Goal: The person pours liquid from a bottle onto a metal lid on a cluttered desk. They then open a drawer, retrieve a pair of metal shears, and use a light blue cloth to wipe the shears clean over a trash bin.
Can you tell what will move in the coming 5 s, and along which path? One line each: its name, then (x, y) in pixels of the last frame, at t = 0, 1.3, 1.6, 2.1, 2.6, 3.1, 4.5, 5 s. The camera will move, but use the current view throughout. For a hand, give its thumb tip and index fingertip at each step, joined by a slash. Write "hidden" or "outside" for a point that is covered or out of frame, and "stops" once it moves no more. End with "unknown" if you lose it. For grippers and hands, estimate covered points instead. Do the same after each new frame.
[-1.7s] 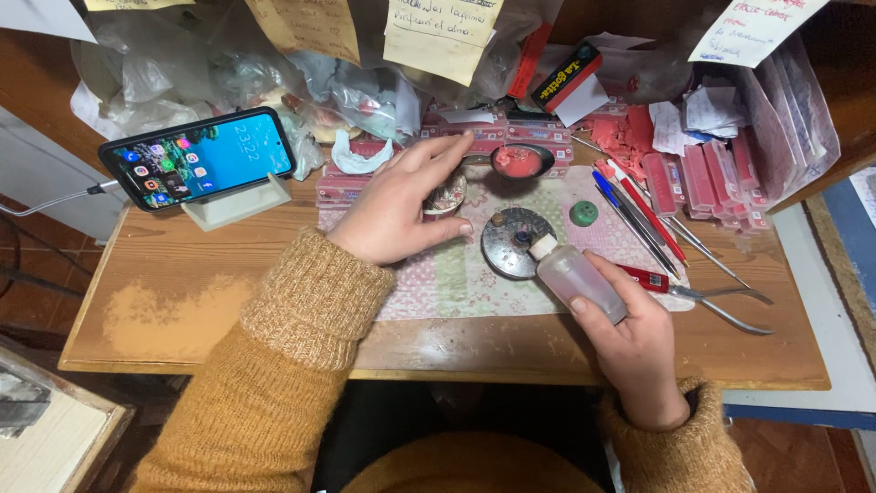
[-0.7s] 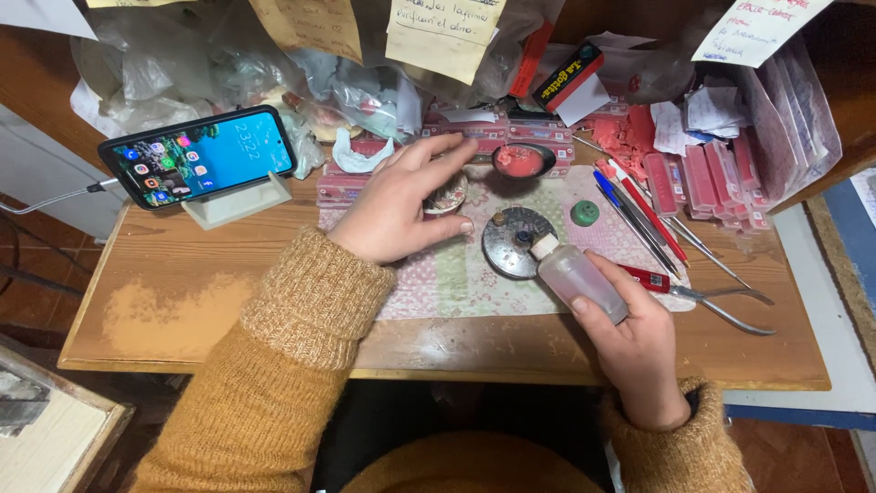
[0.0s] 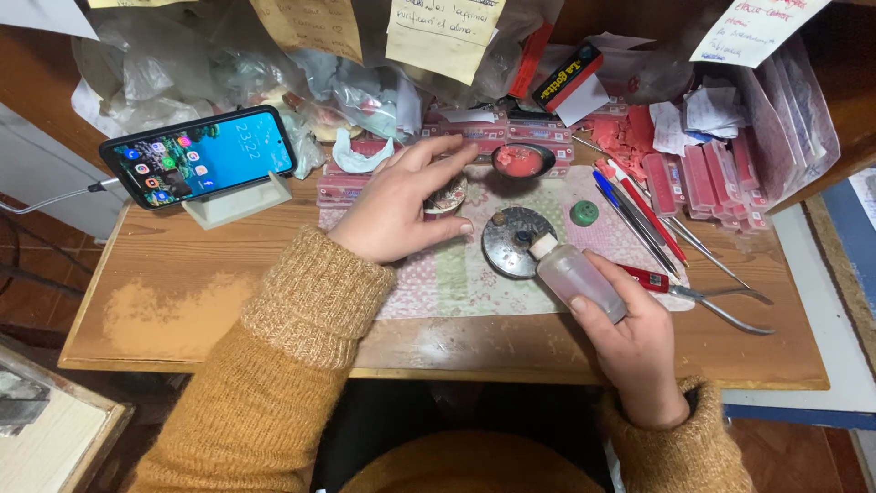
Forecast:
left hand: (468, 232)/(472, 138) (469, 234)/(465, 121) (470, 237)/(471, 129) (469, 235)/(458, 113) stops

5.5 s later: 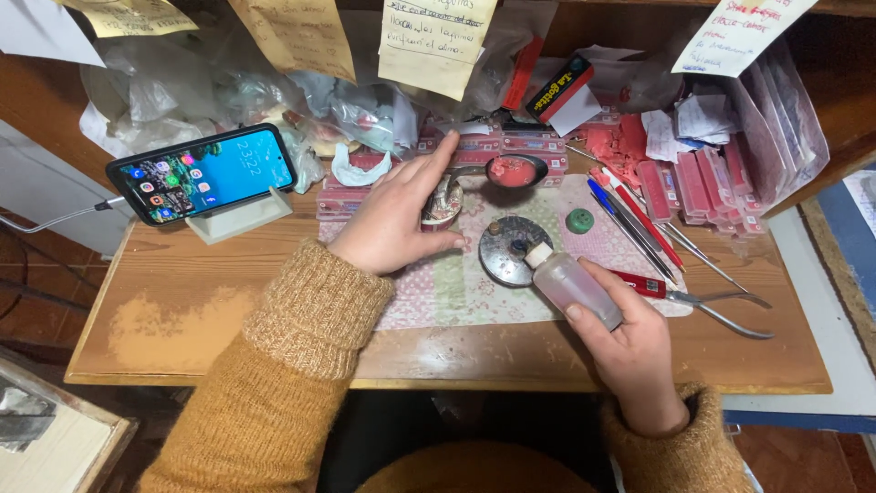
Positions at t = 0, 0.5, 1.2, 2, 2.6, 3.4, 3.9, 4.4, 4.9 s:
translucent plastic bottle with nozzle: (574, 288) (576, 286) (573, 286) (814, 303) (806, 283) (789, 277) stops
dark steel pliers: (709, 304) (709, 304) (709, 304) (709, 304) (709, 304) (700, 292) (637, 194) (596, 234) (596, 234)
wooden drawer: hidden hidden hidden (703, 424) (703, 424) hidden hidden (597, 405) outside
left hand: (462, 247)/(451, 128) (462, 248)/(453, 126) (460, 250)/(449, 128) (462, 246)/(453, 132) (460, 233)/(447, 127) (429, 262)/(418, 195) (411, 444)/(419, 420) outside/(413, 489) outside
right hand: (572, 308)/(582, 265) (573, 307)/(582, 263) (572, 307)/(581, 265) (795, 331)/(829, 286) (791, 308)/(829, 269) (739, 332)/(752, 324) (680, 252)/(686, 233) (599, 465)/(600, 436) outside

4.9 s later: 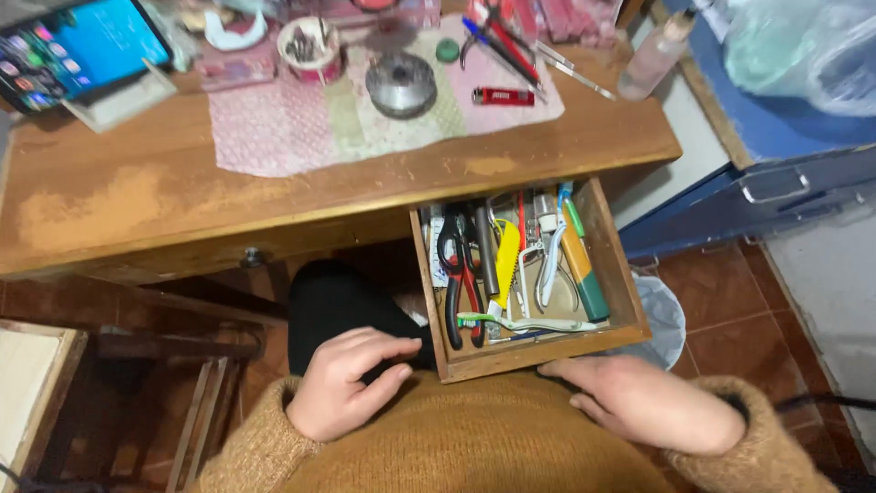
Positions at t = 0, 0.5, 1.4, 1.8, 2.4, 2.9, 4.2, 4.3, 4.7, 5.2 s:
wooden drawer: (527, 281) (524, 289) (524, 289) (524, 289) (524, 289) (524, 289) (522, 252) (531, 231) (572, 227) hidden
shiny metal shears: (553, 274) (553, 274) (553, 274) (553, 274) (548, 273) (545, 272) (760, 279) (699, 250) (570, 179) (578, 166)
left hand: (402, 372)/(408, 347) (443, 412)/(459, 392) (448, 406)/(462, 386) (445, 407)/(463, 387) (441, 410)/(461, 392) (433, 412)/(454, 394) (464, 323)/(489, 282) (456, 269)/(482, 232) (455, 227)/(491, 187) (584, 232)/(610, 213)
right hand: (574, 401)/(543, 363) (565, 285)/(554, 271) (572, 252)/(574, 248) (562, 287)/(554, 279) (559, 289)/(568, 281) (530, 294)/(564, 278) (783, 276)/(755, 275) (706, 251)/(696, 249) (602, 181)/(606, 160) outside

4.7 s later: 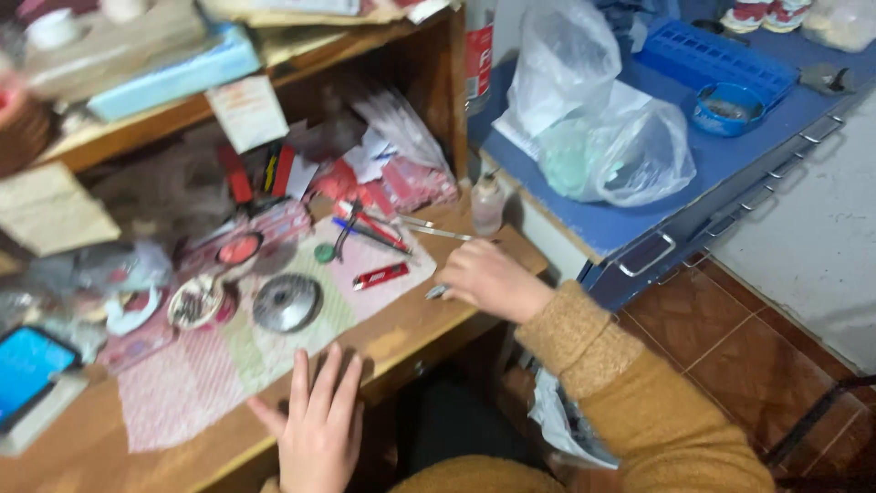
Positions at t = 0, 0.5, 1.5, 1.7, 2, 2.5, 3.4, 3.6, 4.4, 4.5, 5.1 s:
shiny metal shears: (445, 290) (452, 272) (452, 272) (452, 272) (452, 272) (452, 272) (639, 319) (660, 354) (729, 372) (721, 377) (657, 399)
light blue-green dental mold: hidden hidden hidden (655, 153) (675, 254) (456, 344) (499, 343) (588, 337) (688, 366) (675, 362) (640, 332)
left hand: (344, 400)/(353, 355) (457, 347)/(467, 324) (480, 377)/(491, 357) (476, 383)/(485, 364) (493, 382)/(502, 367) (455, 370)/(456, 326) (478, 335)/(482, 321) (568, 342)/(562, 326) (699, 373)/(692, 334) (687, 368)/(679, 331) (648, 346)/(632, 309)
right hand: (451, 297)/(443, 281) (627, 163)/(627, 160) (582, 137)/(599, 132) (652, 144)/(675, 129) (726, 239)/(716, 228) (493, 313)/(485, 288) (629, 325)/(600, 311) (654, 371)/(644, 370) (727, 380)/(717, 375) (712, 392)/(703, 378) (679, 414)/(661, 362)

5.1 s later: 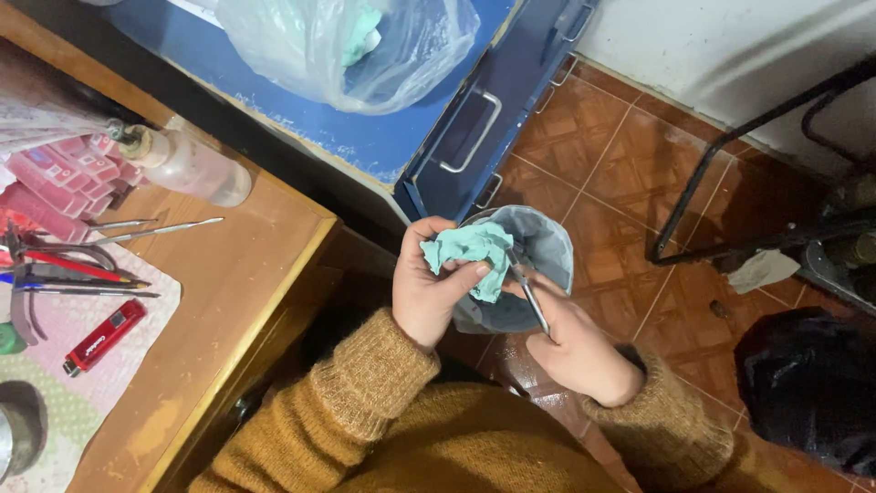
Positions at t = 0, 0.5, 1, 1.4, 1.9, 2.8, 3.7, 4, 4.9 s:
light blue-green dental mold: (472, 256) (460, 254) (468, 260) (473, 268) (469, 276) (474, 263) (476, 270) (480, 279) (479, 294)
left hand: (485, 270)/(456, 228) (471, 264)/(442, 225) (480, 272)/(455, 235) (480, 279)/(463, 238) (475, 286)/(460, 243) (482, 289)/(473, 243) (479, 298)/(478, 240) (480, 306)/(481, 250) (479, 310)/(490, 262)
right hand: (536, 334)/(505, 281) (517, 319)/(498, 308) (532, 322)/(508, 306) (534, 335)/(502, 307) (534, 336)/(505, 309) (530, 339)/(500, 309) (531, 329)/(508, 313) (529, 331)/(507, 315) (531, 324)/(511, 296)

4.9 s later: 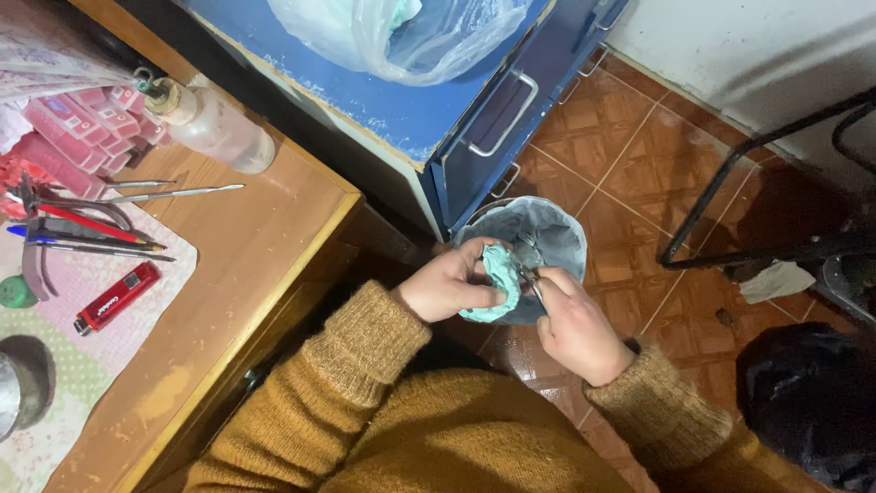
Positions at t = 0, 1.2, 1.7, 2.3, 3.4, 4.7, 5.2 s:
shiny metal shears: (531, 279) (537, 287) (540, 287) (543, 284) (561, 284) (563, 229) (582, 252)
light blue-green dental mold: (498, 282) (501, 271) (488, 269) (496, 267) (507, 263) (504, 279) (498, 258)
left hand: (497, 298)/(511, 250) (498, 296)/(501, 263) (478, 304)/(481, 265) (469, 286)/(486, 262) (478, 267)/(492, 260) (514, 287)/(523, 262) (518, 300)/(487, 197)
right hand: (548, 317)/(530, 286) (559, 331)/(516, 287) (567, 333)/(513, 288) (573, 316)/(546, 310) (594, 330)/(539, 281) (542, 272)/(532, 249) (528, 292)/(537, 264)

